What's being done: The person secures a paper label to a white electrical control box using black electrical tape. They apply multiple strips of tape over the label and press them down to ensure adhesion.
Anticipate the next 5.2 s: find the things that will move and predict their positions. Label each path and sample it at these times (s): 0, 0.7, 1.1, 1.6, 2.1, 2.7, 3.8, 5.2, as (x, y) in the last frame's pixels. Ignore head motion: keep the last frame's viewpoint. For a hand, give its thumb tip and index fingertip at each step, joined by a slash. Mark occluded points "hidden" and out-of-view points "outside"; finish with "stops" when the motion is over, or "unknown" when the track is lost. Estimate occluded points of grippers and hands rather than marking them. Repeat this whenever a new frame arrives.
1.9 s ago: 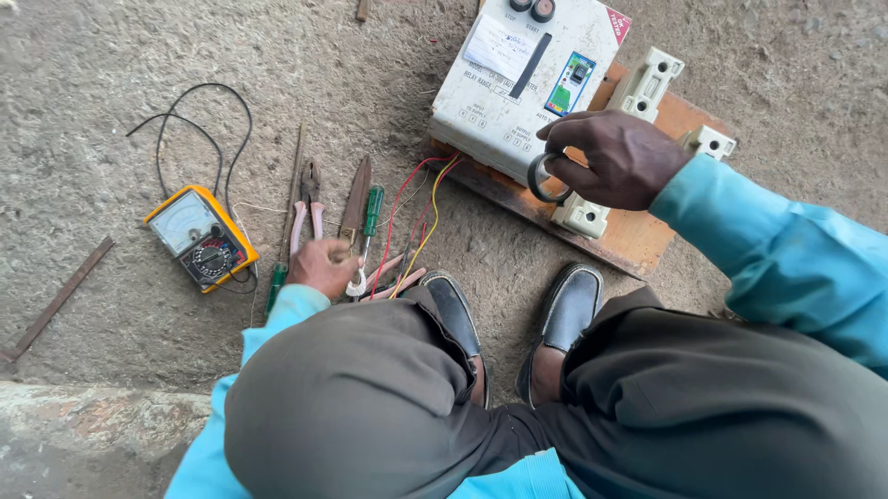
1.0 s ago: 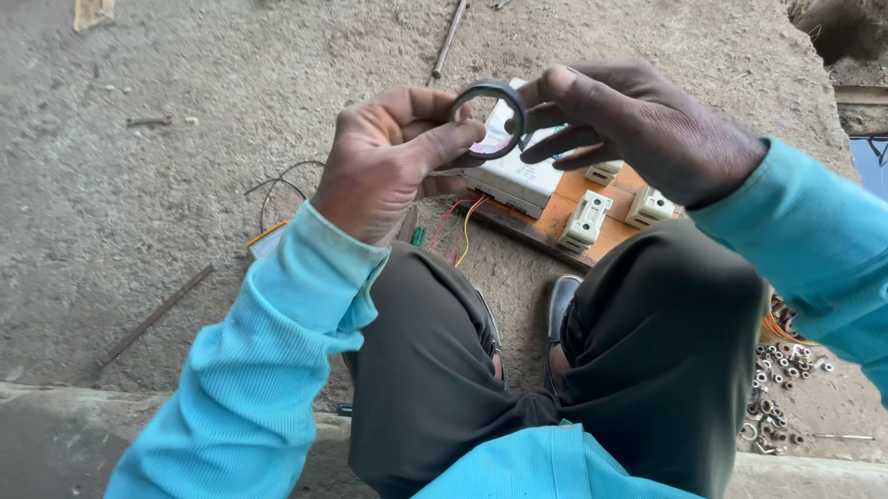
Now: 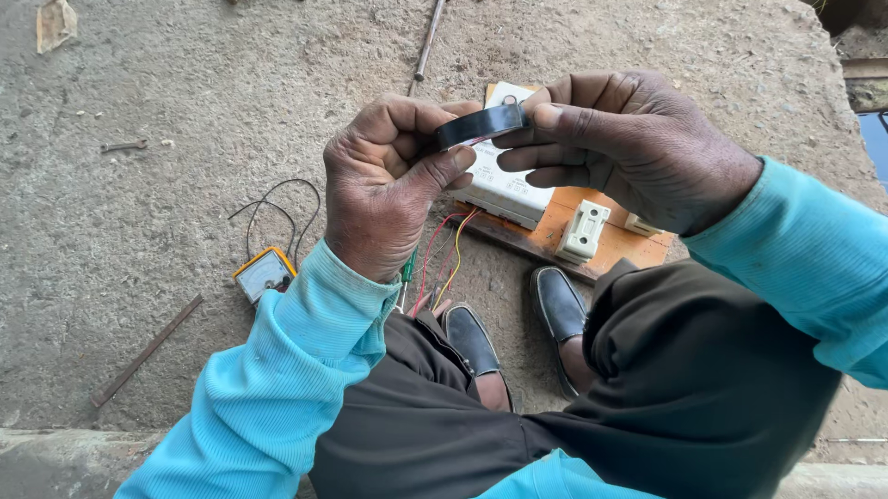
black electrical tape roll: (480, 128) (494, 112) (480, 107) (470, 150) (459, 175) (457, 180) stops
left hand: (467, 153)/(450, 127) (485, 135)/(474, 110) (488, 120)/(479, 98) (478, 157)/(465, 144) (468, 173)/(458, 171) (467, 177)/(458, 175) (467, 174)/(456, 172) (467, 174)/(467, 179)
right hand: (553, 110)/(523, 119) (543, 102)/(525, 114) (513, 96)/(498, 112) unknown

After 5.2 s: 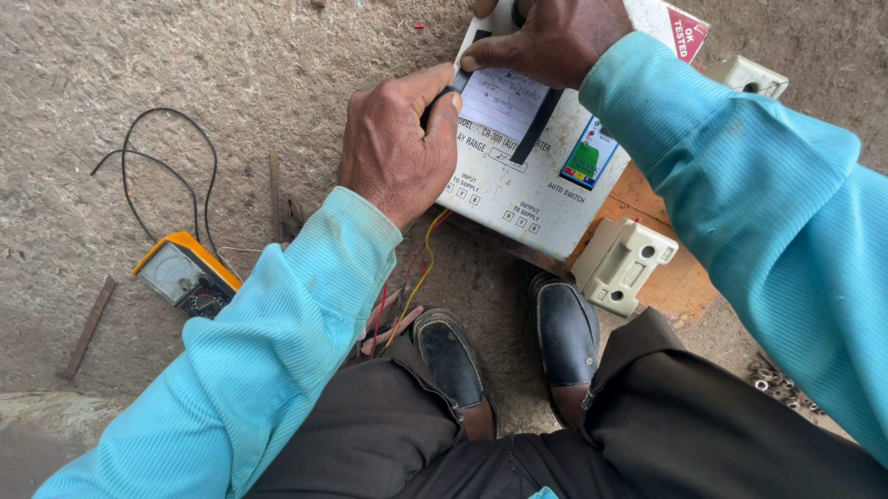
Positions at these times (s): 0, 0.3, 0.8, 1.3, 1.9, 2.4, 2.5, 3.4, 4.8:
black electrical tape roll: (437, 111) (431, 131) (427, 130) (440, 133) (441, 136) (442, 139) (438, 146) (441, 142) (434, 144)
left hand: (457, 93)/(458, 93) (455, 114)/(451, 93) (439, 119)/(443, 100) (442, 127)/(443, 107) (444, 128)/(444, 119) (450, 138)/(445, 128) (441, 153)/(439, 140) (465, 156)/(441, 123) (451, 162)/(441, 111)

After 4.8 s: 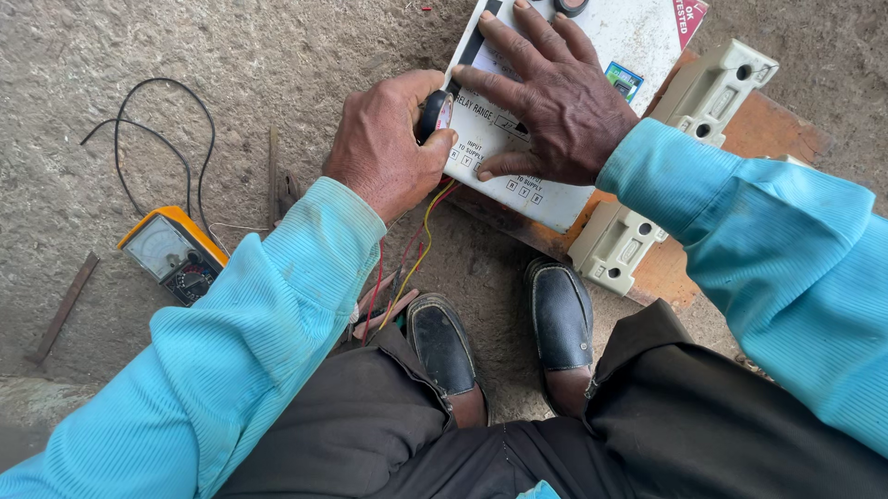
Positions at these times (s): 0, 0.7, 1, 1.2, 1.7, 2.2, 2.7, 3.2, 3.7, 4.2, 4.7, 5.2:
black electrical tape roll: (434, 116) (439, 121) (438, 121) (439, 124) (435, 131) (432, 139) (432, 117) (437, 113) (443, 103) (439, 110) (444, 229) (553, 117)
large scissors with white-wrapped handles: hidden hidden hidden hidden hidden (350, 257) (317, 256) (291, 152) (310, 99) (334, 89) (330, 232) (335, 262)
left hand: (450, 135)/(442, 85) (455, 139)/(451, 87) (448, 134)/(451, 96) (448, 146)/(451, 96) (421, 163)/(395, 104) (356, 298)/(347, 289) (318, 299)/(308, 285) (257, 199)/(247, 178) (266, 132)/(252, 107) (282, 95)/(275, 86) (317, 276)/(315, 255) (416, 186)/(401, 110)
right hand: (479, 184)/(455, 72) (480, 182)/(449, 89) (480, 184)/(450, 90) (479, 185)/(448, 96) (475, 190)/(450, 87) (467, 197)/(431, 119) (448, 205)/(412, 138) (449, 205)/(417, 134) (449, 195)/(420, 121) (445, 201)/(416, 127) (439, 289)/(439, 254) (504, 153)/(546, 161)

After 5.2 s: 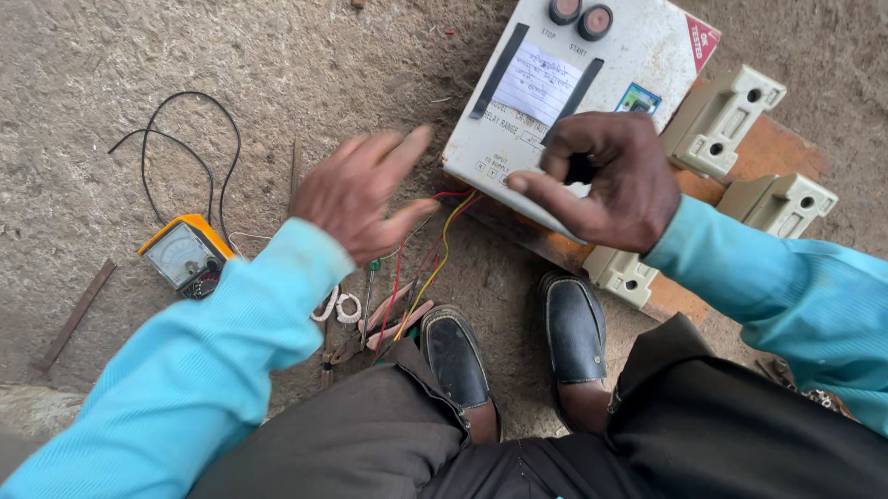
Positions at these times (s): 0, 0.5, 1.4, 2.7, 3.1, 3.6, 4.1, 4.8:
black electrical tape roll: (572, 155) (701, 88) (700, 68) (560, 167) (486, 331) hidden hidden outside
left hand: (425, 213)/(414, 138) (505, 216)/(480, 113) (527, 202)/(511, 110) (466, 224)/(487, 111) (409, 429)/(405, 353) unknown
right hand: (522, 188)/(562, 197) (644, 61)/(664, 101) (642, 59)/(667, 77) (626, 125)/(547, 92) (497, 254)/(420, 246) unknown

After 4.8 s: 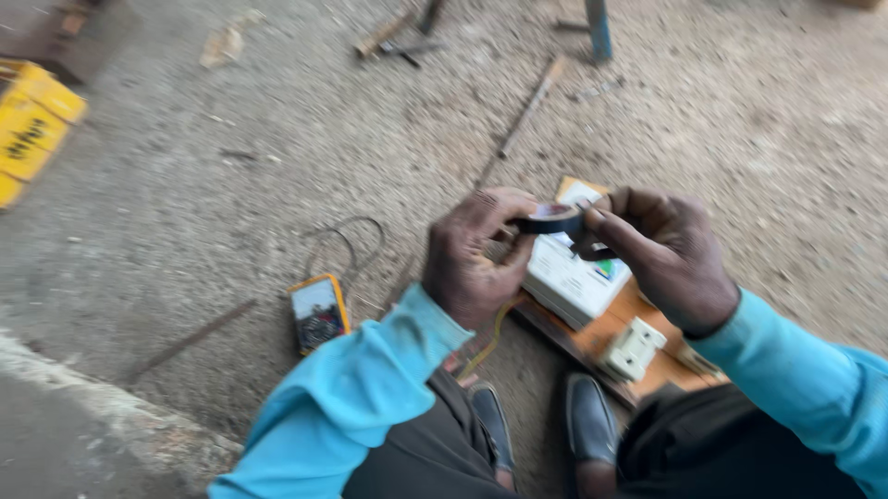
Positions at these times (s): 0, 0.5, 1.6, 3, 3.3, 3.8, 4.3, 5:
black electrical tape roll: (548, 219) (532, 179) (518, 177) (567, 288) (567, 289) hidden hidden hidden
left hand: (536, 231)/(533, 201) (535, 164)/(538, 159) (511, 162)/(516, 137) (559, 276)/(558, 272) stops
right hand: (601, 217)/(585, 220) (575, 187)/(559, 192) (597, 186)/(591, 194) (591, 311)/(589, 319) stops

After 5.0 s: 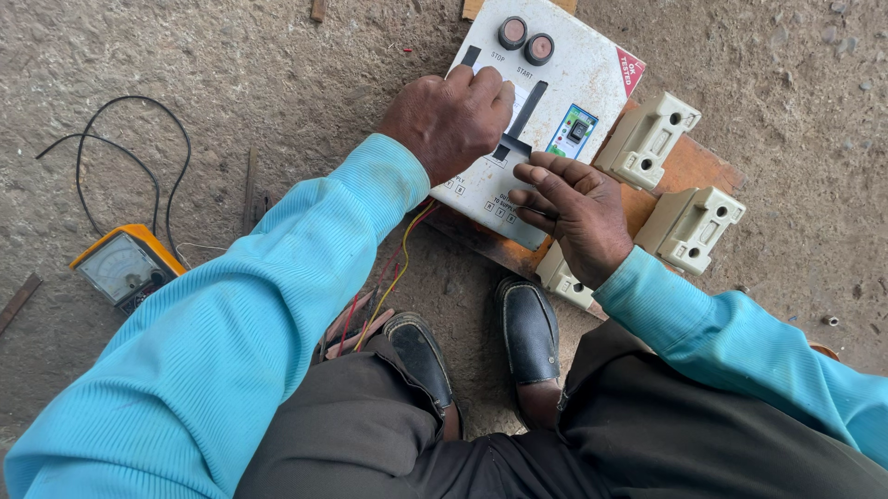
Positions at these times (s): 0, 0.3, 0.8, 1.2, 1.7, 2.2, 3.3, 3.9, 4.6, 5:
black electrical tape roll: hidden hidden hidden hidden (483, 123) (442, 113) hidden hidden hidden hidden
left hand: (488, 102)/(480, 97) (483, 104)/(477, 97) (486, 103)/(479, 96) (481, 102)/(491, 77) (463, 104)/(470, 85) (421, 86)/(439, 54) (403, 92)/(408, 78) (398, 99)/(405, 83) (395, 106)/(393, 94) (401, 102)/(395, 98)
right hand: (538, 173)/(533, 160) (538, 181)/(542, 159) (524, 202)/(516, 154) (505, 220)/(509, 153) (508, 235)/(507, 157) (507, 235)/(507, 160) (524, 235)/(518, 168) (533, 232)/(529, 169) (490, 230)/(452, 144) (479, 238)/(437, 136)

